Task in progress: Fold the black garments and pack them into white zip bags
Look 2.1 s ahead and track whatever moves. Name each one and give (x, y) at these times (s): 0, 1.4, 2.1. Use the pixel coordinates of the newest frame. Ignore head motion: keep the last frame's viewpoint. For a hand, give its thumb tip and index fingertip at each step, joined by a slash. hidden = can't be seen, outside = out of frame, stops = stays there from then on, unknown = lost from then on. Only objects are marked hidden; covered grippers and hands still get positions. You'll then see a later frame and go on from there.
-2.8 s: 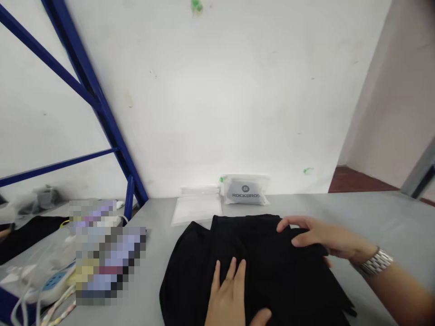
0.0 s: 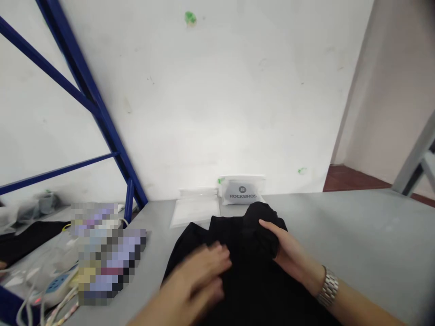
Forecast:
black garment: (260, 240) (255, 246) (263, 271)
white zip bag with logo: (195, 208) (203, 251) (210, 262)
left hand: (204, 254)/(206, 240) (229, 268)/(227, 270) (238, 281)/(244, 282)
right hand: (260, 221)/(254, 225) (252, 237)/(252, 232) (248, 282)/(237, 264)

